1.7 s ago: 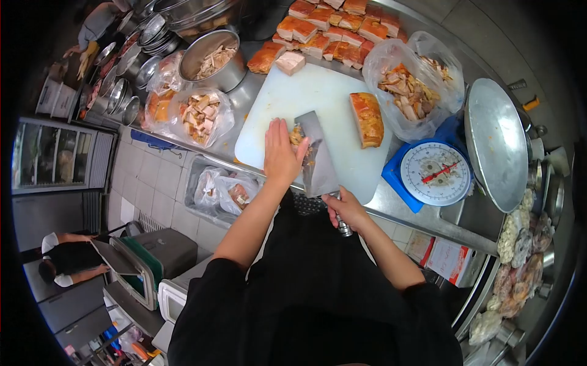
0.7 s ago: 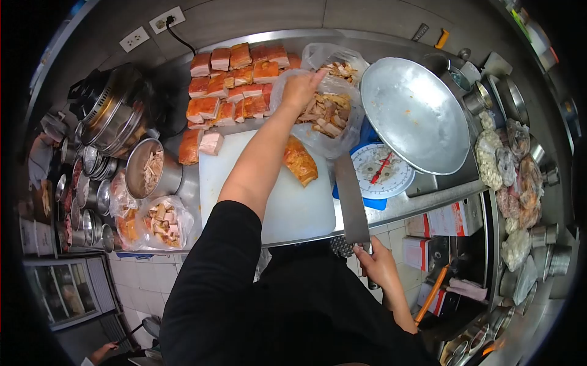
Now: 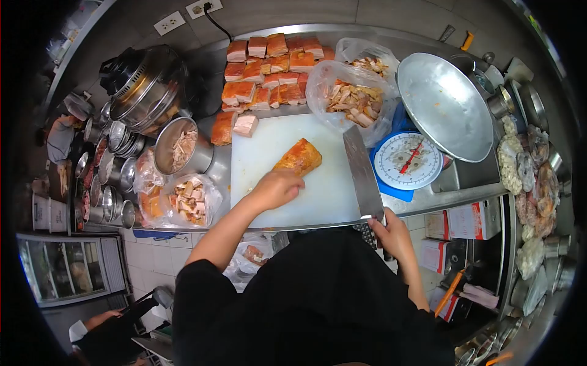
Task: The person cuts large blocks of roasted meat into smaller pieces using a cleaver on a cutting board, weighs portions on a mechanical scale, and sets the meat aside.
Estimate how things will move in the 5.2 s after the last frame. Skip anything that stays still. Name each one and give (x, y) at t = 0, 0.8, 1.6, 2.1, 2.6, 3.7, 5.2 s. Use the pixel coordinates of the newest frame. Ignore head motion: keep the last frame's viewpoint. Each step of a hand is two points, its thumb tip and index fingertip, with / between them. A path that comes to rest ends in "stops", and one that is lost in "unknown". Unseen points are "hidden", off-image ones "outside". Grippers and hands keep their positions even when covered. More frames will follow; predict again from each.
steel cleaver: (363, 178) (351, 174) (344, 179) (310, 181) (301, 170) (300, 172) (361, 184)
golden roasted pork block: (296, 162) (292, 175) (294, 183) stops
left hand: (295, 191)/(298, 187) (290, 188)/(283, 153) (282, 161)/(282, 154) (283, 160)/(283, 154) (288, 172)/(281, 162) (288, 171)/(281, 162) (317, 117)/(304, 105)
right hand: (370, 217)/(375, 218) (362, 209)/(369, 203) (363, 218)/(369, 207) (334, 216)/(343, 208) (324, 198)/(334, 191) (318, 199)/(327, 195) (372, 220)/(376, 211)

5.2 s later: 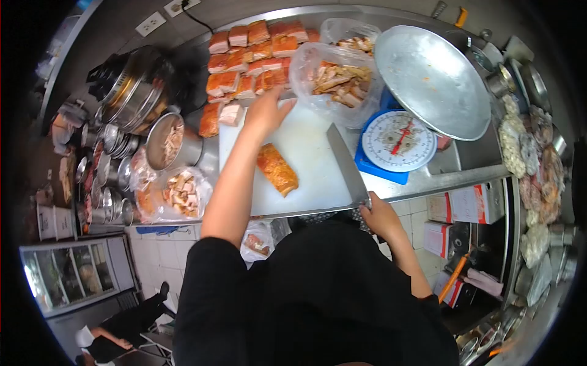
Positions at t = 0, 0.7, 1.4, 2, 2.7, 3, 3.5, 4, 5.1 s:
steel cleaver: (349, 167) (345, 167) (344, 166) (343, 167) (290, 181) (280, 185) (274, 186) (270, 177) (274, 149)
golden roasted pork block: (277, 169) (257, 170) (270, 161) (267, 162) (266, 166) (268, 166) (268, 166) (268, 164) (251, 182)
left hand: (297, 101)/(284, 89) (254, 184)/(246, 154) (261, 121)/(283, 135) (260, 125)/(283, 138) (244, 139)/(254, 142) (256, 166)/(254, 161) (256, 165)/(254, 161) (259, 167)/(256, 162) (250, 176)/(248, 172)
right hand: (362, 205)/(367, 195) (362, 203)/(366, 197) (360, 203)/(365, 198) (357, 205)/(363, 199) (314, 225)/(323, 213) (304, 225)/(313, 214) (292, 227)/(303, 215) (286, 216)/(301, 208) (295, 191)/(300, 177)

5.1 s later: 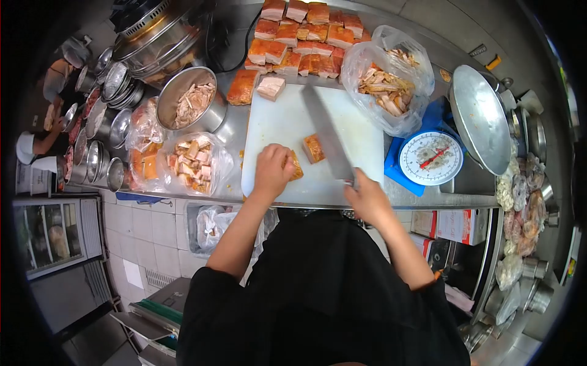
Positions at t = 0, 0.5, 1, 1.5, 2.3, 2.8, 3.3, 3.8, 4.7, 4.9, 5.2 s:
steel cleaver: (330, 137) (382, 163) (385, 170) (385, 167) (385, 166) (383, 177) (376, 164) stops
golden roasted pork block: (289, 166) (302, 174) (302, 174) (302, 174) (302, 174) (302, 174) (302, 174) (302, 174) (295, 170) (291, 159) (302, 167)
square roasted pork portion: (315, 148) (354, 116) (481, 118) (491, 127) (493, 127) (480, 118) (418, 46) (341, 10) stops
left hand: (291, 159)/(289, 155) (367, 118)/(357, 97) (489, 131)/(486, 97) (497, 128)/(494, 103) (501, 120)/(498, 98) (484, 132)/(485, 103) (429, 57)/(413, 24) (354, 15)/(340, 1) (310, 180)/(307, 149) (300, 158)/(282, 146) (300, 152)/(287, 163)
right hand: (347, 186)/(349, 172) (389, 202)/(392, 189) (396, 206)/(393, 197) (392, 207)/(393, 198) (396, 208)/(393, 200) (391, 206)/(391, 198) (387, 203)/(391, 195) (384, 202)/(390, 197) (385, 198)/(390, 188) stops

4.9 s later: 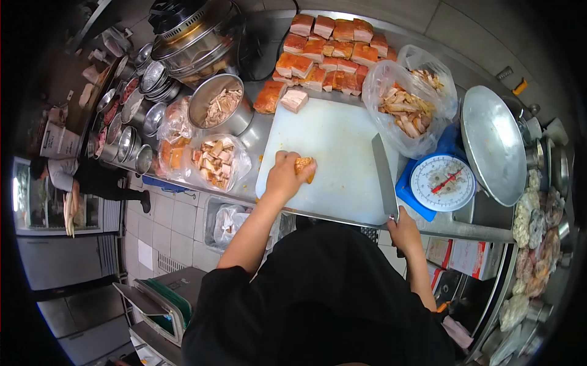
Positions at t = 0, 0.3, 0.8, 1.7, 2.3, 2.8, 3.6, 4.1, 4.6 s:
steel cleaver: (385, 179) (385, 180) (371, 182) (331, 161) (321, 150) (371, 153) (357, 164) (385, 166) (345, 180)
golden roasted pork block: (304, 168) (313, 177) (327, 176) (326, 176) (325, 175) (307, 168) (278, 144) (275, 141) (275, 141)
thin roasted pork trimming: hidden hidden hidden hidden (363, 161) (363, 161) (363, 161) (363, 161) (289, 177)
left hand: (311, 169)/(296, 156) (312, 163)/(299, 172) (325, 166)/(322, 161) (326, 171)/(326, 162) (326, 168)/(325, 161) (306, 159)/(305, 155) (285, 151)/(275, 138) (340, 155)/(338, 157) (324, 156)/(315, 144)
right hand: (389, 218)/(396, 209) (388, 219)/(395, 211) (379, 225)/(385, 220) (347, 193)/(353, 185) (337, 181)/(341, 173) (375, 193)/(377, 192) (365, 204)/(366, 204) (379, 202)/(379, 201) (360, 215)/(364, 214)

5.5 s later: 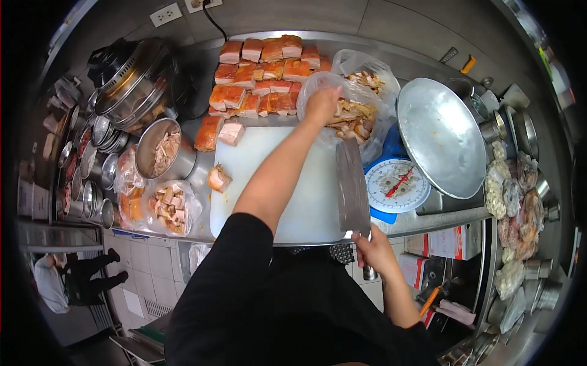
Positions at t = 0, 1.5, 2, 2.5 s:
steel cleaver: (354, 190) (283, 193) (285, 199) (288, 188)
white plastic bag of roast meat: hidden (235, 257) (243, 261) (229, 283)
left hand: (340, 86)/(336, 87) (213, 263)/(205, 269) (225, 250)/(229, 253) (196, 280)/(205, 285)
right hand: (352, 233)/(353, 230) (292, 222)/(301, 215) (293, 223)/(302, 226) (299, 226)/(307, 213)

